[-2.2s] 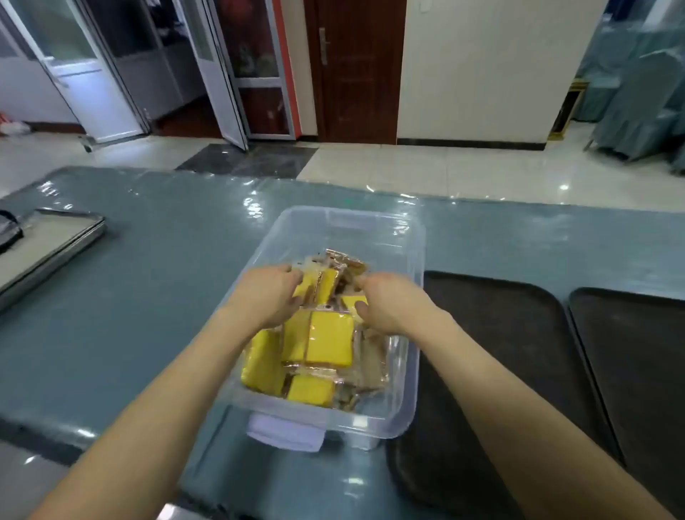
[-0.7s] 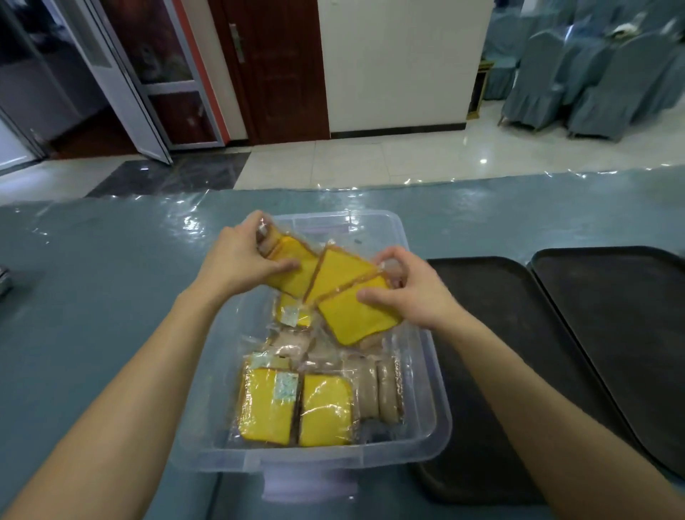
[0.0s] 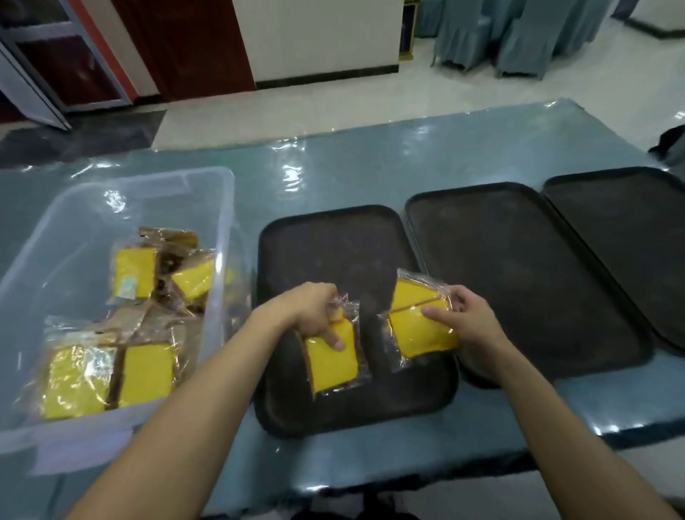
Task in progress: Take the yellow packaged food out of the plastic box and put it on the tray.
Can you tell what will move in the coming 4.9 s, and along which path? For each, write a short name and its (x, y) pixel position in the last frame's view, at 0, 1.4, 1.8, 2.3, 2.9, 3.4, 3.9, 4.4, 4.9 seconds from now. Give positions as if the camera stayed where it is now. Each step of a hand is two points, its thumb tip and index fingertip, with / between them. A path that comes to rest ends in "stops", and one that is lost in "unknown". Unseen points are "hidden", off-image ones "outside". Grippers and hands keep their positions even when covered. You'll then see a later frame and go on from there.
bunch of yellow bread packets: (332, 354) (335, 386) stops
bunch of yellow bread packets: (420, 322) hidden hidden (408, 373) stops
bunch of labelled yellow bread packets: (135, 272) (146, 290) (81, 249) (101, 382) (78, 338) (233, 206) (347, 331) (340, 334) (336, 326)
bunch of yellow bread packets: (196, 279) (190, 286) (209, 284) (180, 377) (157, 334) (358, 230) (420, 322) (396, 326) (405, 329)
left hand: (341, 350)/(330, 307) (145, 285)/(144, 250) (76, 240)/(69, 215) (104, 361)/(102, 338) (71, 336)/(81, 300) (220, 197)/(193, 168) (346, 327)/(315, 296) (331, 325)/(319, 304) (155, 265)/(156, 250)
right hand: (421, 317)/(432, 302) (206, 283)/(179, 252) (189, 287)/(196, 265) (171, 352)/(176, 335) (144, 338)/(152, 301) (360, 221)/(385, 205) (431, 317)/(468, 299) (387, 344)/(400, 327) (251, 263)/(258, 254)

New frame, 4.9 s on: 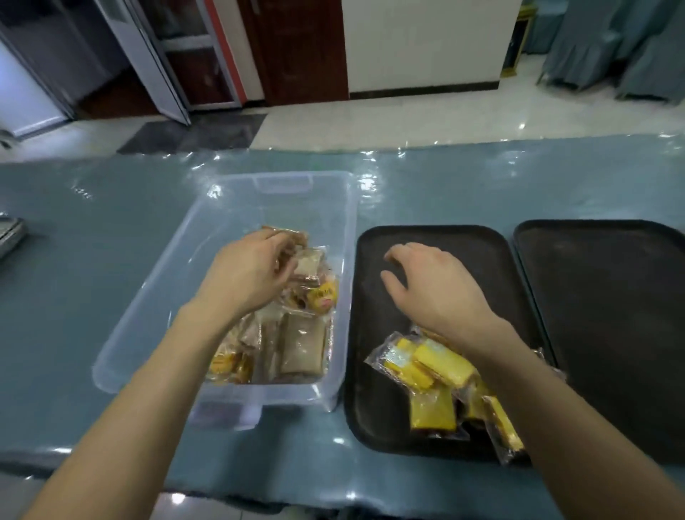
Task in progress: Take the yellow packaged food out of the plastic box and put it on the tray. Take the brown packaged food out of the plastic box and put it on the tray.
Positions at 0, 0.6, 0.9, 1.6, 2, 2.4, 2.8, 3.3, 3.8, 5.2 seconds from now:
bunch of brown bread packets: (287, 242) (282, 246) (288, 252) (267, 233) (279, 254) (276, 243) (249, 198) (428, 157) (665, 301) (624, 381)
brown bread packet: hidden hidden hidden hidden (309, 262) (302, 256) (297, 199) (494, 168) outside outside
yellow bread packet: hidden hidden hidden hidden hidden hidden hidden hidden outside (678, 311)
left hand: (297, 257)/(296, 243) (260, 276)/(293, 220) (274, 270)/(307, 230) (256, 252)/(256, 219) (266, 268)/(268, 240) (261, 254)/(263, 230) (248, 215)/(237, 179) (435, 187)/(432, 123) (672, 322)/outside (653, 393)/(631, 353)
right hand: (386, 270)/(390, 262) (310, 287)/(315, 280) (309, 286)/(316, 281) (312, 289)/(315, 286) (311, 280)/(320, 257) (314, 269)/(316, 264) (307, 199)/(311, 202) (499, 185)/(498, 167) outside (671, 342)/outside

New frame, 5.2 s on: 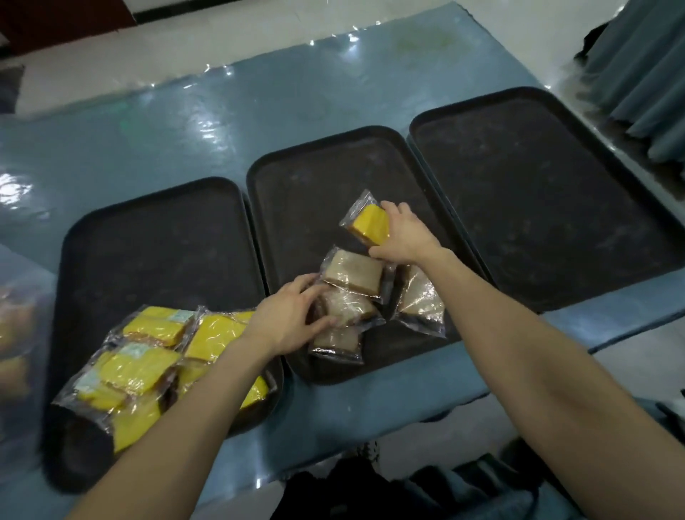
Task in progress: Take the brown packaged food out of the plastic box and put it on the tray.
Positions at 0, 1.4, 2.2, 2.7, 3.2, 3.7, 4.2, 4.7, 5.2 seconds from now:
bunch of brown bread packets: (345, 302) (332, 313) stops
yellow bread packet: (369, 222) outside stops
bunch of brown bread packets: outside outside outside outside outside outside outside (116, 239) (364, 288)
bunch of brown bread packets: outside outside outside outside outside outside outside (249, 249) (420, 290)
left hand: (338, 316)/(331, 280) outside outside outside outside outside outside (97, 203)/(66, 172) (356, 296)/(336, 246)
right hand: (370, 254)/(386, 203) outside outside outside outside outside outside (273, 238)/(296, 223) (398, 301)/(431, 272)

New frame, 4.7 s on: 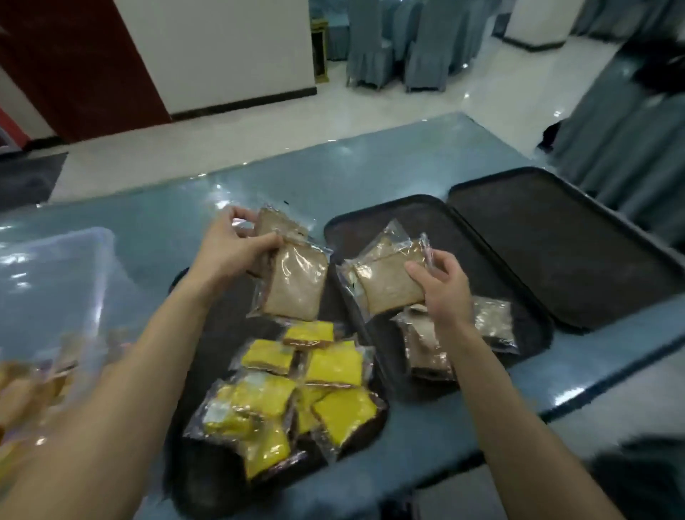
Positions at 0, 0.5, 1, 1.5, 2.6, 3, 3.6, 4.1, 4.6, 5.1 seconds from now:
bunch of brown bread packets: (291, 270) (444, 316) (429, 308) stops
bunch of brown bread packets: (387, 276) (492, 315) (490, 321) stops
labelled brown bread packet: (84, 341) (84, 341) (84, 341) (84, 341) outside outside (28, 412) outside (322, 275) (440, 243)
brown bread packet: (108, 460) (108, 460) (108, 460) (108, 460) (108, 460) (88, 470) (59, 421) (54, 275) (391, 299) (468, 296)
round bun packet: hidden hidden hidden hidden (50, 451) (44, 417) (31, 347) (16, 261) (333, 280) (490, 289)
left hand: (283, 243)/(258, 223) (440, 322)/(413, 283) (379, 299)/(372, 287) (21, 337)/(19, 326) outside outside (32, 421)/(28, 404) outside (323, 275)/(317, 269) (442, 255)/(428, 241)
right hand: (406, 266)/(418, 256) (475, 325)/(495, 300) (450, 299)/(453, 296) (162, 311)/(167, 302) (93, 433)/(103, 422) (97, 432)/(93, 426) (38, 415)/(52, 390) (54, 281)/(86, 260) (416, 300)/(422, 307) (492, 271)/(504, 300)

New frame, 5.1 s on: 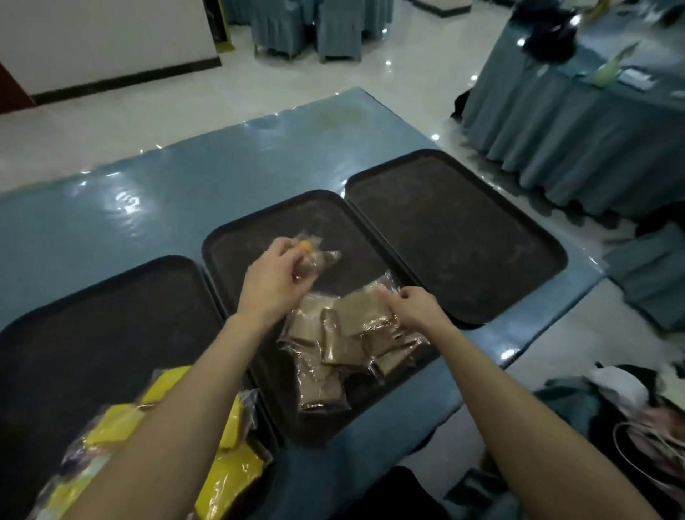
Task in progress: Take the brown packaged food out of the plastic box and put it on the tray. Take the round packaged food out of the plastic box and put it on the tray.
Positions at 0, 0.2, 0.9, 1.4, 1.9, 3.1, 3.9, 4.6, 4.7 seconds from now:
labelled brown bread packet: (319, 261) (343, 289) (336, 284) stops
round bun packet: (306, 248) (330, 278) (454, 249) (451, 273) stops
round bun packet: (366, 316) (413, 310) (496, 262) (497, 251) (494, 264) stops
left hand: (321, 276)/(308, 259) (348, 306)/(334, 296) (460, 253)/(454, 238) (437, 270)/(427, 262) (243, 362)/(235, 360) outside outside outside outside
right hand: (378, 284)/(395, 313) (410, 286)/(418, 303) (498, 258)/(502, 244) (486, 267)/(479, 263) (324, 307)/(319, 300) outside outside outside outside

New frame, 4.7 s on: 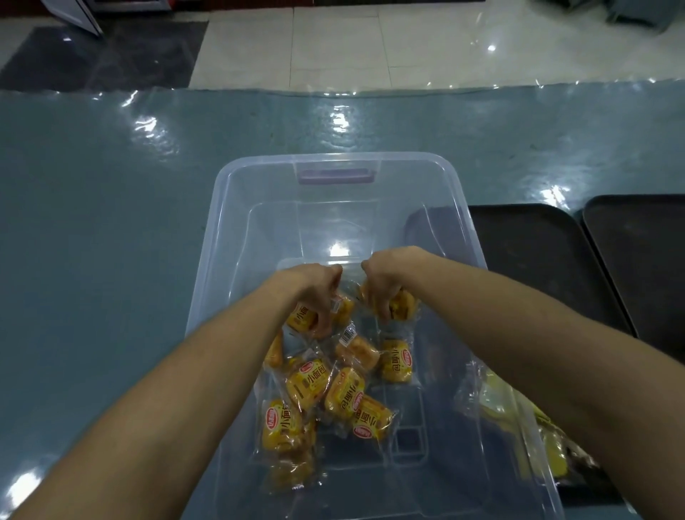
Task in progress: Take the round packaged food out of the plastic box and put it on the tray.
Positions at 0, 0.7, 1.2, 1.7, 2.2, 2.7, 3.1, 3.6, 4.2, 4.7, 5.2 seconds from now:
bunch of round bun packets: (320, 312) (300, 260) (470, 195) outside outside outside outside outside outside hidden hidden
bunch of round bun packets: (392, 301) (395, 250) (618, 234) outside outside outside outside outside outside hidden hidden
left hand: (325, 330)/(335, 285) (321, 277)/(315, 230) (526, 226)/(489, 127) outside outside outside outside outside outside (575, 406)/(561, 391) (299, 364)/(291, 342)
right hand: (383, 323)/(377, 282) (373, 267)/(381, 230) (579, 247)/(628, 197) outside outside outside outside outside outside (671, 396)/(666, 375) (445, 364)/(446, 353)

